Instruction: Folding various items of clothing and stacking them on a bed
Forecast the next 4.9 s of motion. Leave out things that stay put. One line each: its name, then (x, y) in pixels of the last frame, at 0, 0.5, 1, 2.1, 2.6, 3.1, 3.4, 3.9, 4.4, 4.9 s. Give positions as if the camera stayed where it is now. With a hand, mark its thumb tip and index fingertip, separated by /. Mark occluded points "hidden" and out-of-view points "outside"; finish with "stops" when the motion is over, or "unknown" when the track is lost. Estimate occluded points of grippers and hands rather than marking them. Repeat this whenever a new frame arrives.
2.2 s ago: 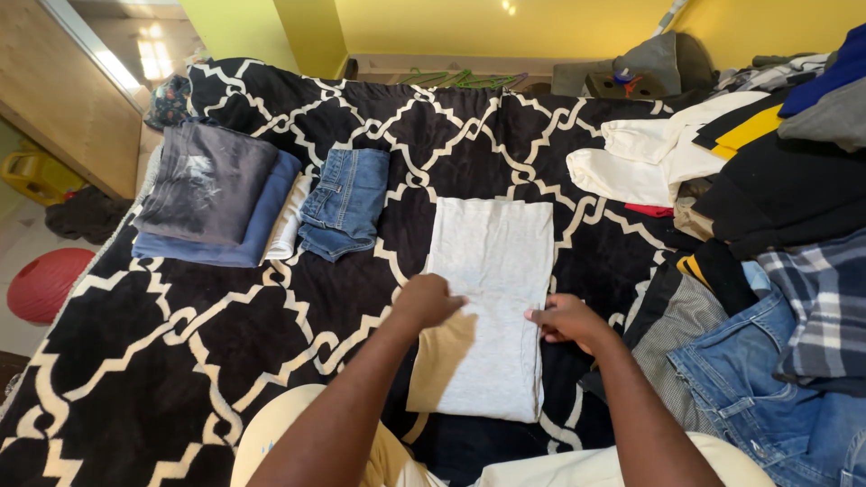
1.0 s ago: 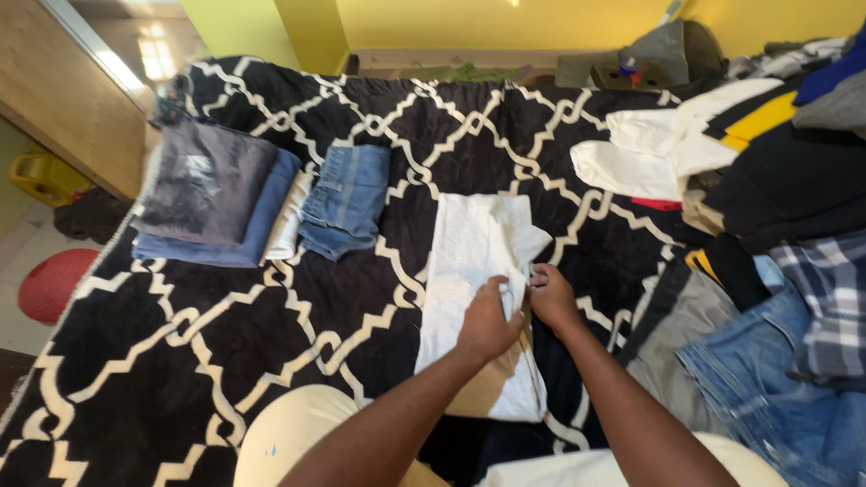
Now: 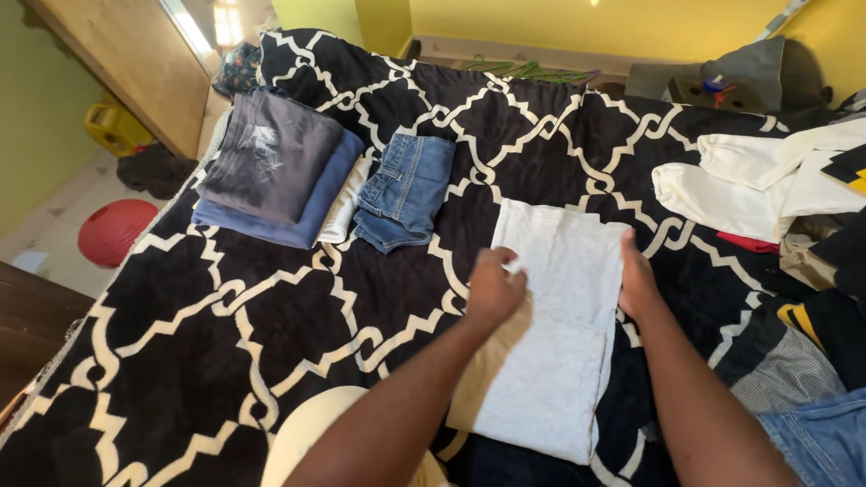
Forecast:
left hand: (523, 275)/(514, 259) (574, 245)/(587, 199) (565, 229)/(566, 219) (495, 217)/(495, 207) (496, 206)/(498, 203) (496, 200)/(499, 208) (499, 197)/(502, 207) (496, 193)/(502, 204) (498, 189)/(506, 200) (489, 191)/(495, 202)
right hand: (620, 222)/(612, 237) (630, 262)/(626, 252) (644, 248)/(637, 235) (598, 246)/(595, 238) (621, 239)/(581, 245) (587, 278)/(570, 267) (588, 280)/(572, 270) (609, 300)/(591, 289) (603, 315)/(586, 304) (605, 249)/(588, 242)

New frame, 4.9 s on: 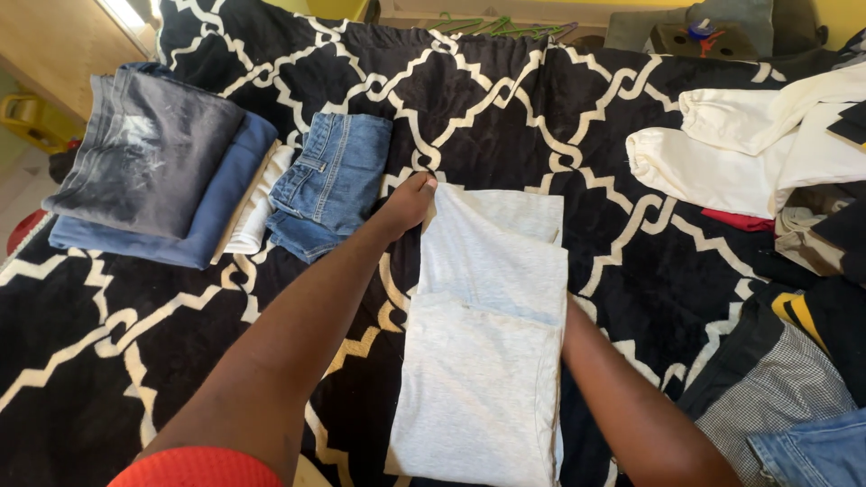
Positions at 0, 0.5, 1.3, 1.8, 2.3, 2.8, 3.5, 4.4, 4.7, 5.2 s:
light grey garment: (487, 325) (488, 325) (485, 323) (483, 330) (482, 330) (482, 326) (474, 335) (474, 325) (480, 305) (485, 289)
left hand: (429, 179)/(439, 191) (433, 183)/(438, 191) (428, 232)/(405, 210) (434, 351)/(399, 317) (429, 334)/(407, 314) (430, 322)/(427, 316) (392, 346)/(421, 292) (423, 337)/(440, 316) (448, 299)/(452, 291) (433, 270)/(424, 277)
right hand: (567, 240)/(548, 232) (574, 206)/(548, 198) (557, 252)/(576, 239) (550, 380)/(571, 358) (539, 366)/(560, 357) (544, 328)/(559, 329) (549, 378)/(519, 333) (522, 360)/(523, 327) (527, 339)/(532, 310) (531, 313)/(548, 295)

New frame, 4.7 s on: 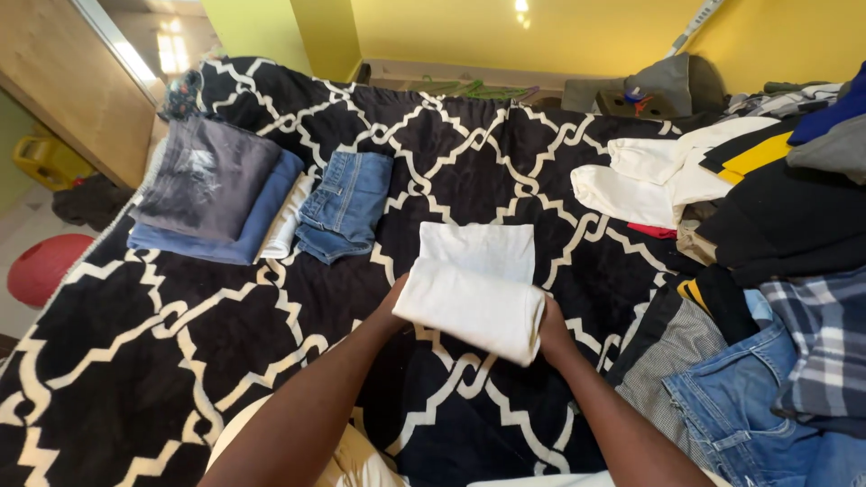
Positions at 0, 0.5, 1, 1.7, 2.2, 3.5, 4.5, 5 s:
light grey garment: (474, 289) (478, 275) (481, 273) (480, 273) (482, 274) (367, 227) (192, 157) (187, 168)
left hand: (449, 285)/(451, 281) (439, 260)/(428, 272) (434, 278)/(422, 275) (441, 280)/(438, 277) (450, 284)/(403, 271) (356, 225)/(355, 185) (169, 182)/(181, 180) (197, 210)/(177, 206)
right hand: (510, 314)/(513, 293) (512, 289)/(525, 279) (524, 291)/(533, 295) (502, 294)/(532, 291) (512, 293)/(521, 294) (516, 305)/(512, 302) (514, 311)/(510, 306) (513, 312)/(507, 307)

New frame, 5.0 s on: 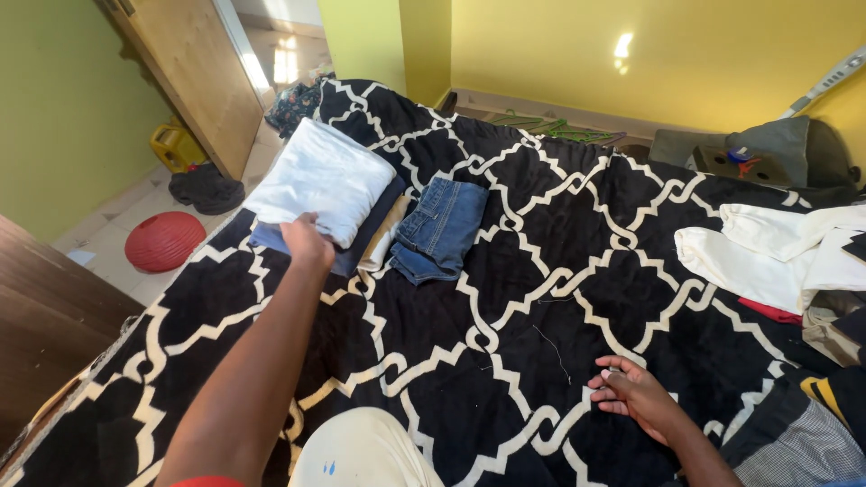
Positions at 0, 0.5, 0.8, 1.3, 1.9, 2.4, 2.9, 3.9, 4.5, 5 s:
left hand: (316, 217)/(298, 210) (377, 179)/(356, 141) (393, 195)/(352, 157) (416, 172)/(405, 171) (541, 427)/(539, 419) (569, 416)/(555, 420) (564, 421)/(552, 420) stops
right hand: (603, 370)/(594, 363) (604, 370)/(597, 365) (602, 372)/(595, 372) (597, 373)/(586, 370) (614, 381)/(598, 368) outside outside outside outside unknown

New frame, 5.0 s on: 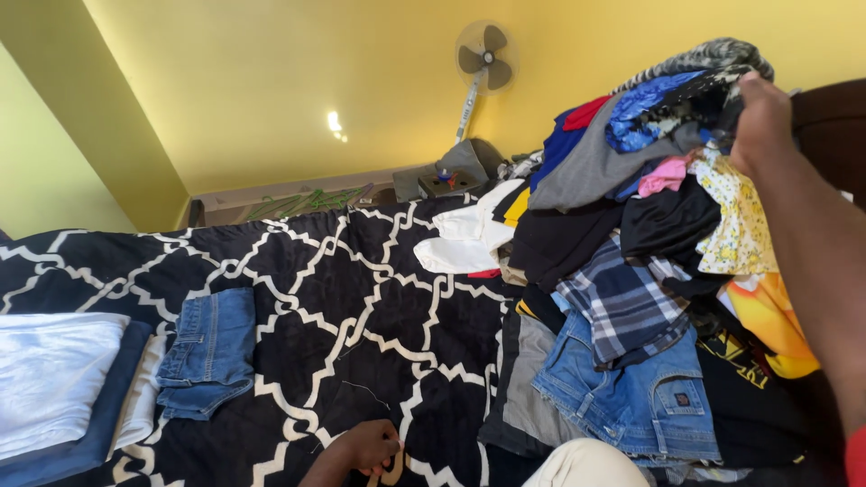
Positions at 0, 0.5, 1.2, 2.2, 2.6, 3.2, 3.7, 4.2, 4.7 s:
blue and black tie-dye garment: (681, 111) (677, 71) (390, 297) (438, 373) (389, 267) (383, 379) stops
left hand: (401, 442)/(397, 448) (410, 438)/(399, 415) (331, 369)/(282, 316) (289, 323)/(300, 334) (257, 277)/(264, 259) (264, 408)/(267, 408) (287, 418)/(276, 418) (324, 423)/(305, 432) (305, 457)/(302, 455)
right hand: (743, 74)/(739, 78) outside (433, 218)/(423, 180) (507, 280)/(479, 259) (491, 235)/(467, 233) (543, 314)/(527, 312) (514, 319)/(507, 333) (458, 391)/(484, 359) (465, 406)/(476, 384)

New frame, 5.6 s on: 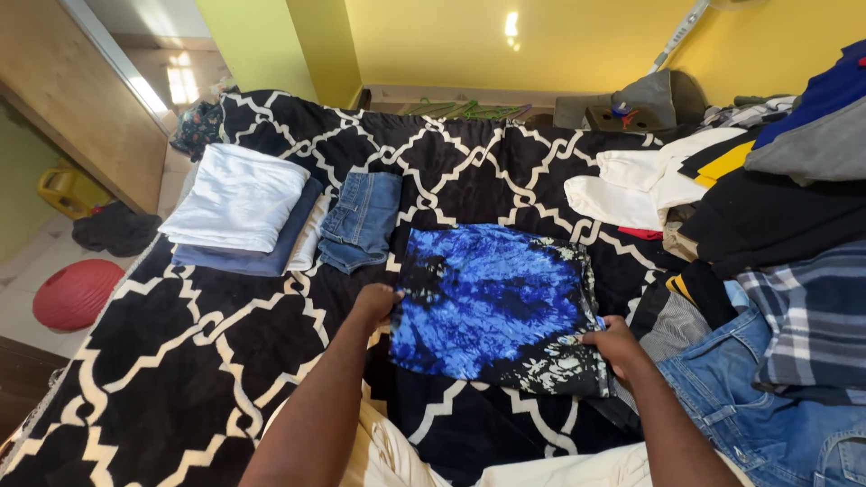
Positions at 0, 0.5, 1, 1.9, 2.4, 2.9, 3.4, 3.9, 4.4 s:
blue and black tie-dye garment: (497, 307) (508, 307) (505, 307) (511, 279) (517, 315) (501, 281) (498, 293) stops
left hand: (400, 307)/(399, 305) (431, 278)/(427, 271) (503, 252)/(497, 225) (463, 191)/(464, 206) (435, 225)/(441, 238) (429, 292)/(421, 296) (438, 291)/(418, 296) (433, 285)/(410, 280) (442, 274)/(437, 285)
right hand: (572, 335)/(595, 320) (489, 390)/(486, 392) (481, 379)/(480, 377) (584, 333)/(587, 328) (623, 259)/(621, 279) (577, 321)/(585, 336) (569, 322)/(574, 333) (563, 316)/(586, 314) (552, 310)/(554, 302)

